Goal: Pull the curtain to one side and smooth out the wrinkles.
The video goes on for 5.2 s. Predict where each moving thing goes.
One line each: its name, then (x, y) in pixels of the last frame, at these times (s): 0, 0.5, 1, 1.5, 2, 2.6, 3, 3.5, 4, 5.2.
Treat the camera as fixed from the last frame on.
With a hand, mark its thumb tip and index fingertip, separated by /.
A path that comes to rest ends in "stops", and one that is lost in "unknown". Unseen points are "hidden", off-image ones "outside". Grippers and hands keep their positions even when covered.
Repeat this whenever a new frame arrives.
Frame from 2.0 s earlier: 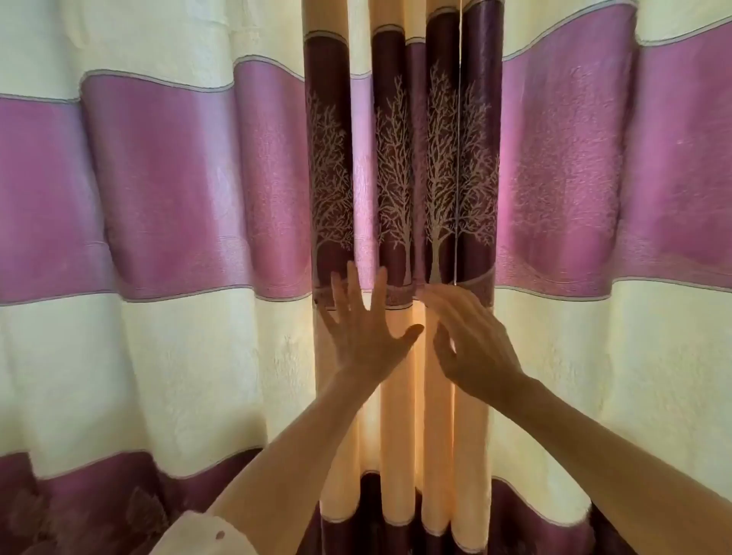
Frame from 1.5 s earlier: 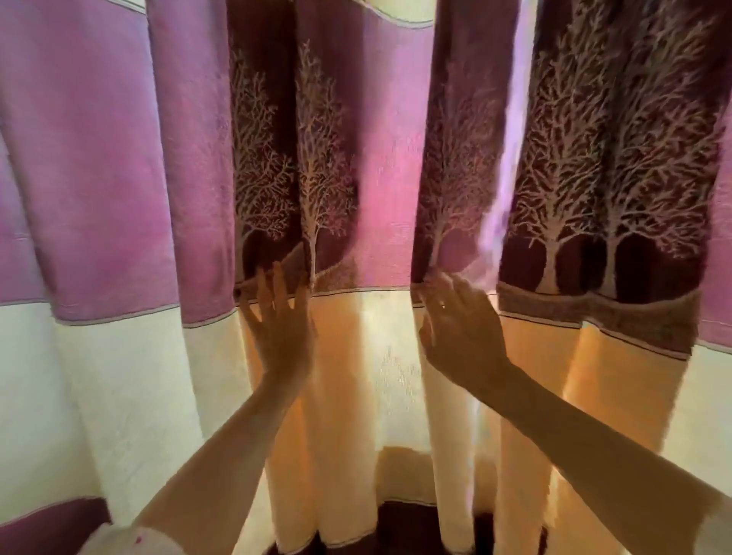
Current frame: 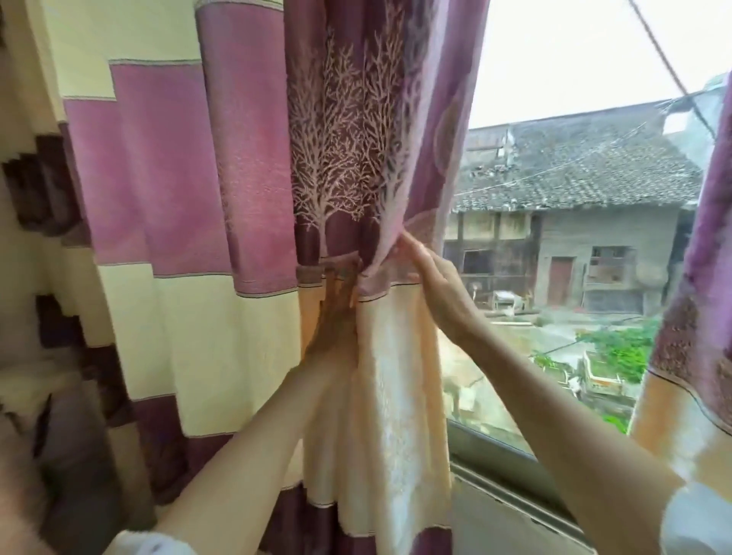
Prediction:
purple and cream tree-patterned curtain: (280, 275) (264, 276) (208, 245) (137, 218) (109, 212) (80, 213) (62, 211) (55, 210) (47, 205) (49, 204)
left hand: (376, 303)/(371, 276) (333, 300)/(294, 239) (204, 255)/(196, 212) (116, 226)/(97, 189) (92, 227)/(68, 191) (57, 226)/(35, 196) (34, 221)/(16, 195) (30, 219)/(13, 197) (26, 218)/(12, 199) (27, 213)/(15, 200)
right hand: (410, 241)/(398, 224) (346, 279)/(335, 232) (227, 254)/(216, 204) (134, 231)/(119, 191) (107, 227)/(89, 195) (69, 225)/(53, 196) (46, 222)/(35, 197) (39, 220)/(30, 198) (34, 220)/(26, 200) (33, 216)/(27, 199)

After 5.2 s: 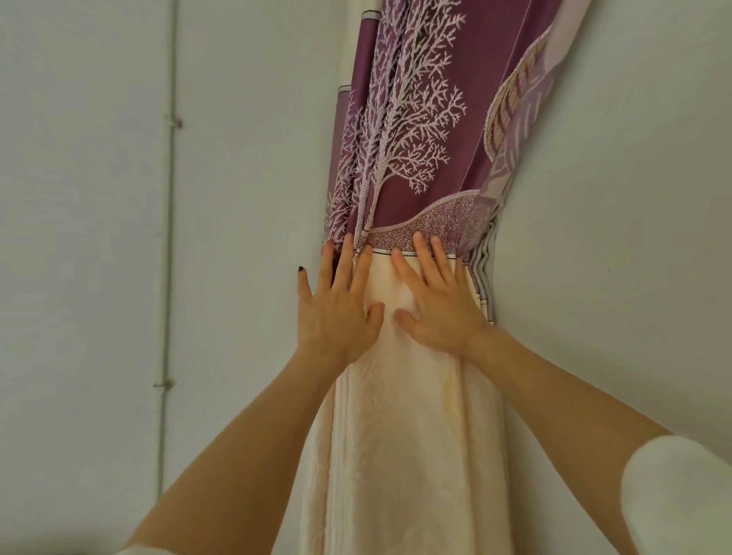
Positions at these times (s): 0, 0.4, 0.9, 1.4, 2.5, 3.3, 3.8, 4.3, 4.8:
purple and cream tree-patterned curtain: (406, 263) (390, 260) (411, 262) (415, 259) (384, 277) (384, 323) (382, 325) (429, 368) outside
left hand: (381, 298)/(364, 243) (371, 294)/(357, 245) (376, 309)/(363, 258) (395, 256)/(370, 220) (382, 260)/(368, 202) (378, 345)/(356, 304) (382, 352)/(358, 304) (431, 419)/(407, 348) outside
right hand: (394, 309)/(396, 244) (382, 302)/(381, 246) (436, 203)/(431, 148) (426, 216)/(462, 147) (399, 252)/(415, 205) (400, 351)/(416, 313) (402, 359)/(412, 314) (554, 525)/(530, 462) unknown

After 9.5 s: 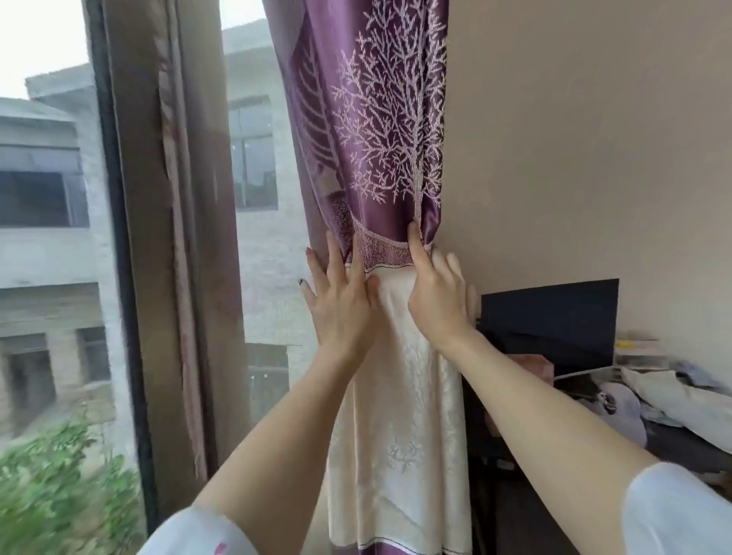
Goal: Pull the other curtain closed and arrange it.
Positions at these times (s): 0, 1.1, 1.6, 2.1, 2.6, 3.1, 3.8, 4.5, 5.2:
purple and cream tree-patterned curtain: (389, 269) (412, 253) (421, 247) (416, 248) (411, 243) (416, 245) (411, 247) (416, 238) (412, 237)
left hand: (369, 274)/(356, 236) (406, 260)/(396, 245) (415, 253)/(405, 240) (413, 252)/(403, 241) (409, 248)/(402, 239) (413, 249)/(407, 239) (411, 239)/(407, 224) (411, 229)/(409, 218) (411, 226)/(406, 216)
right hand: (428, 278)/(416, 220) (435, 260)/(426, 236) (439, 253)/(430, 232) (433, 252)/(426, 235) (425, 247)/(420, 233) (428, 247)/(423, 234) (424, 252)/(420, 242) (418, 229)/(418, 217) (420, 225)/(414, 214)

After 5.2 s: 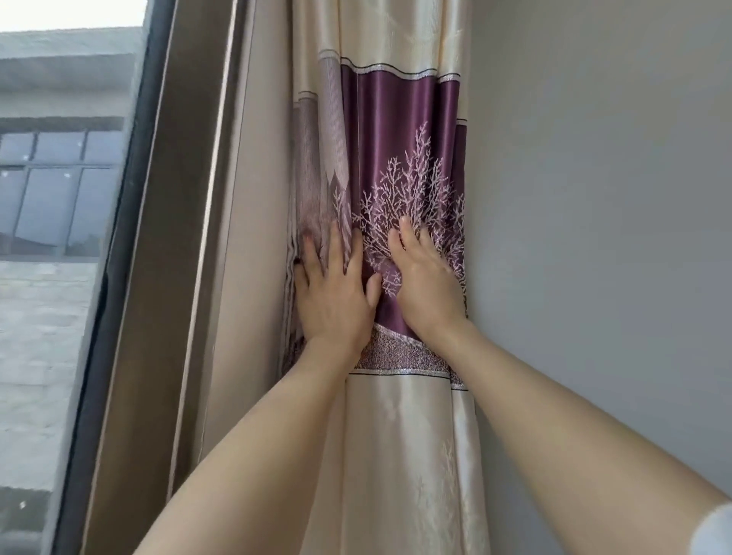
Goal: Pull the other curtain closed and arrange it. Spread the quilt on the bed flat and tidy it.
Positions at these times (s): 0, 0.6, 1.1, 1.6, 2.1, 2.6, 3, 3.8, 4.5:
purple and cream tree-patterned curtain: (381, 320) (384, 358) (383, 400) (438, 504) hidden hidden hidden hidden hidden
left hand: (376, 271)/(353, 228) (380, 334)/(358, 285) (373, 399)/(350, 348) (393, 507)/(367, 420) unknown
right hand: (413, 270)/(392, 221) (401, 337)/(399, 291) (395, 390)/(396, 340) outside/(463, 471) unknown

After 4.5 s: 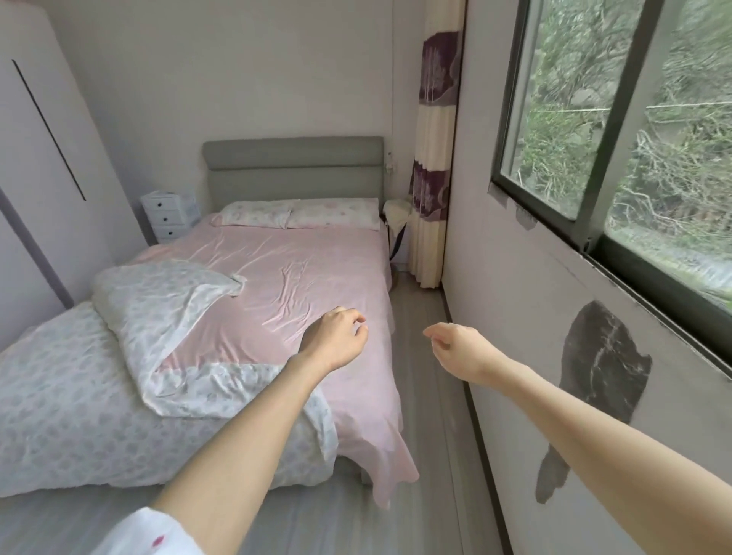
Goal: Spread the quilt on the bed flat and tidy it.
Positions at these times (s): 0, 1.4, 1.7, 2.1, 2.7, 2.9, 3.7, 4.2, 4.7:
white floral quilt with pink underside: (149, 383) (149, 383) (149, 383) (149, 383) (149, 383) (149, 383) (140, 364) (160, 344) (191, 317)
left hand: (362, 323)/(363, 318) (296, 225)/(296, 226) (287, 221)/(284, 224) (282, 239)/(280, 242) (259, 270)/(247, 270) (249, 278)/(235, 273) (227, 283)/(227, 283) (247, 264)/(244, 263) (283, 244)/(274, 239)
right hand: (440, 337)/(425, 331) (334, 205)/(328, 208) (313, 203)/(308, 207) (291, 228)/(286, 234) (276, 276)/(261, 270) (277, 284)/(260, 280) (277, 286)/(260, 283) (256, 261)/(257, 268) (269, 242)/(265, 246)

